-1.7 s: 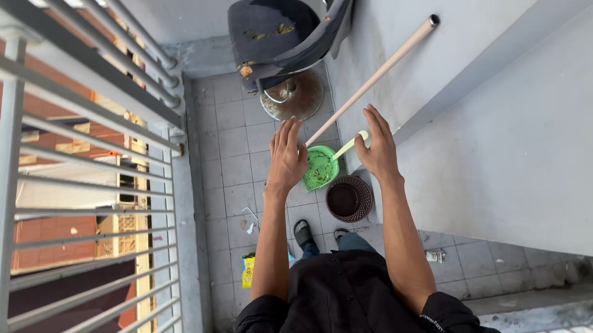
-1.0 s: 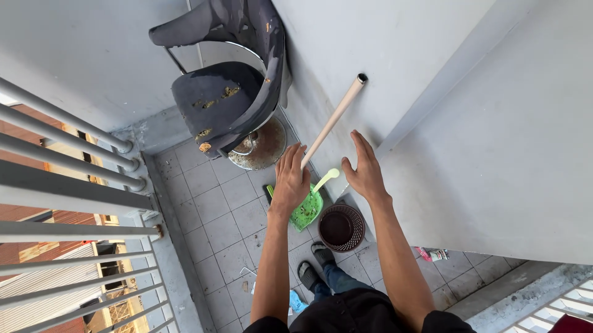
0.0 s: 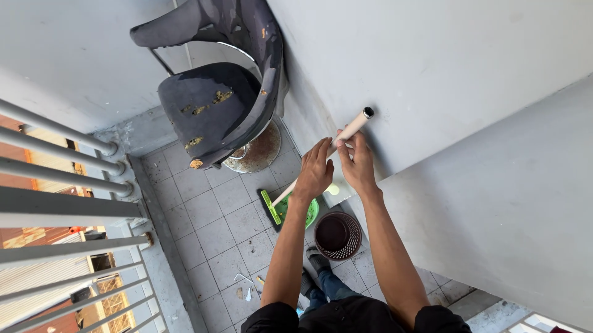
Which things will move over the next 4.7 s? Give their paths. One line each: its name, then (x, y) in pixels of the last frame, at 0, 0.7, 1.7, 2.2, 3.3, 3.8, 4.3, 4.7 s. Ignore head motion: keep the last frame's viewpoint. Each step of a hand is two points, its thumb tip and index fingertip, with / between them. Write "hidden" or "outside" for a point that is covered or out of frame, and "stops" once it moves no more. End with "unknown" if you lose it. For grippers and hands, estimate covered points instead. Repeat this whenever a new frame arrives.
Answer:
broom with beige handle and green head: (324, 155) (290, 170) (238, 202) (198, 210) (156, 197) (145, 167) (135, 144) (132, 132)
left hand: (330, 164)/(328, 138) (296, 176)/(292, 163) (237, 231)/(224, 216) (182, 238)/(164, 230) (81, 216)/(63, 208) (65, 164)/(52, 153) (37, 126)/(24, 114) (33, 109)/(28, 97)
right hand: (339, 142)/(345, 128) (295, 164)/(300, 156) (214, 245)/(210, 231) (176, 236)/(159, 230) (121, 229)/(115, 217) (107, 192)/(102, 176) (89, 160)/(84, 145) (78, 144)/(77, 128)

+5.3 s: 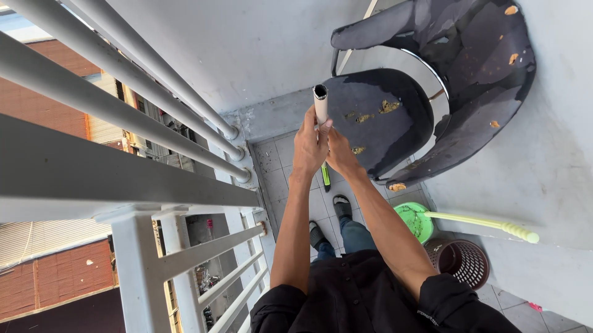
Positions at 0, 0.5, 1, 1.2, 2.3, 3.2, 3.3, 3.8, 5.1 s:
broom with beige handle and green head: (322, 132) (321, 109) (309, 95) (301, 96) (297, 94) (303, 76) (298, 78) (282, 82) (286, 82)
left hand: (330, 119)/(320, 104) (327, 91)/(316, 74) (312, 80)/(303, 67) (302, 81)/(293, 69) (301, 66)/(292, 59) (303, 49)/(297, 52) (297, 50)/(289, 49) (280, 52)/(271, 47) (281, 57)/(277, 59)
right hand: (316, 143)/(318, 129) (314, 116)/(316, 107) (306, 106)/(306, 94) (297, 108)/(297, 98) (291, 104)/(296, 105) (298, 84)/(299, 87) (294, 86)/(295, 87) (278, 92)/(282, 95) (285, 93)/(283, 89)

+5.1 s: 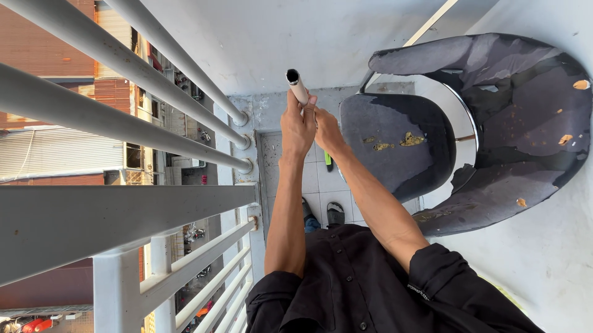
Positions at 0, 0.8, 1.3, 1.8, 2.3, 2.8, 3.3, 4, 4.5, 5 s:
broom with beige handle and green head: (310, 113) (296, 118) (301, 118) (308, 116) (298, 116) (269, 112) (257, 113) (266, 112) (260, 116) (244, 123)
left hand: (312, 95)/(306, 94) (299, 96)/(292, 89) (307, 98)/(298, 88) (308, 96)/(303, 94) (296, 96)/(291, 96) (264, 93)/(257, 94) (253, 92)/(245, 87) (257, 94)/(253, 93) (251, 98)/(247, 97) (232, 106)/(229, 105)
right hand: (307, 119)/(305, 112) (286, 121)/(291, 122) (293, 118)/(296, 122) (304, 121)/(304, 112) (295, 118)/(294, 113) (265, 118)/(267, 114) (254, 119)/(258, 117) (268, 119)/(267, 112) (261, 121)/(260, 114) (246, 128)/(244, 122)

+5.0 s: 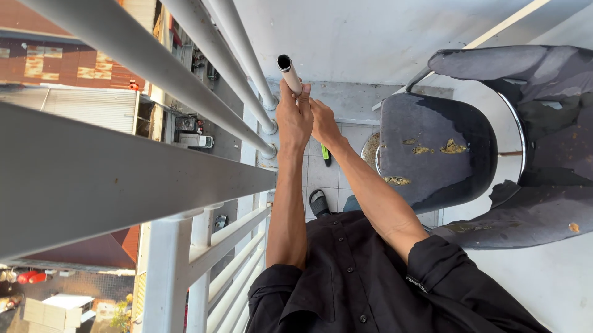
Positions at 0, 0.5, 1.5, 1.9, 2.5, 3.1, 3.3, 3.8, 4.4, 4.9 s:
broom with beige handle and green head: (306, 105) (293, 117) (297, 139) (300, 138) (302, 142) (305, 118) (304, 117) (306, 119) (299, 130) (298, 133)
left hand: (305, 85)/(300, 84) (288, 97)/(282, 100) (296, 126)/(285, 129) (300, 125)/(290, 130) (303, 131)/(287, 134) (310, 104)/(296, 111) (310, 105)/(299, 109) (313, 106)/(306, 109) (303, 117)/(294, 120) (304, 124)/(293, 122)
right hand: (301, 112)/(300, 105) (290, 123)/(286, 118) (294, 141)/(279, 131) (297, 140)/(279, 129) (296, 145)/(287, 140) (299, 126)/(295, 124) (301, 122)/(292, 116) (301, 123)/(301, 119) (295, 140)/(299, 138) (295, 140)/(297, 136)

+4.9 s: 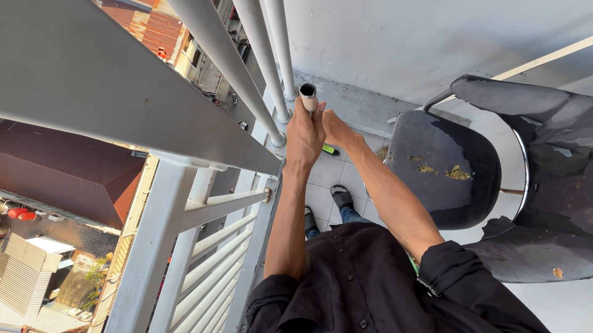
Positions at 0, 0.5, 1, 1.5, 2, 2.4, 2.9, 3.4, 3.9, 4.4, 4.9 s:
broom with beige handle and green head: (314, 117) (308, 134) (294, 157) (288, 165) (301, 178) (309, 193) (307, 198) (310, 188) (312, 195) (310, 207) (320, 202)
left hand: (322, 104)/(312, 100) (317, 132)/(311, 133) (302, 157)/(296, 156) (291, 165)/(285, 165) (304, 181)/(294, 181) (315, 197)/(307, 198) (313, 203)/(310, 202) (315, 189)/(307, 190) (314, 197)/(305, 198) (312, 208)/(301, 213) (327, 203)/(313, 203)
right hand: (309, 125)/(311, 122) (303, 136)/(300, 131) (290, 155)/(289, 151) (287, 159)/(279, 152) (298, 177)/(299, 175) (303, 186)/(306, 188) (304, 189)/(302, 187) (304, 179)/(303, 177) (305, 189)/(307, 184) (301, 204)/(296, 191) (307, 200)/(305, 183)

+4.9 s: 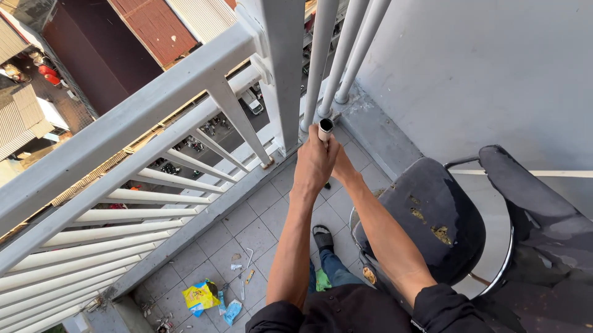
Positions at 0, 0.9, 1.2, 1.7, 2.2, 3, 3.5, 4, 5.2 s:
broom with beige handle and green head: (323, 148) (315, 149) (303, 157) (289, 168) (286, 171) (284, 168) (275, 172) (265, 189) (252, 196)
left hand: (333, 138)/(322, 132) (320, 138)/(311, 139) (306, 145)/(296, 148) (294, 158)/(282, 156) (291, 158)/(281, 157) (288, 161)/(278, 159) (280, 169)/(269, 169) (260, 182)/(248, 182) (250, 195)/(234, 186)
right hand: (311, 148)/(317, 137) (310, 149)/(312, 148) (295, 162)/(298, 149) (277, 173)/(281, 162) (273, 177)/(278, 162) (285, 170)/(279, 160) (281, 176)/(281, 173) (267, 187)/(267, 184) (246, 202)/(247, 192)

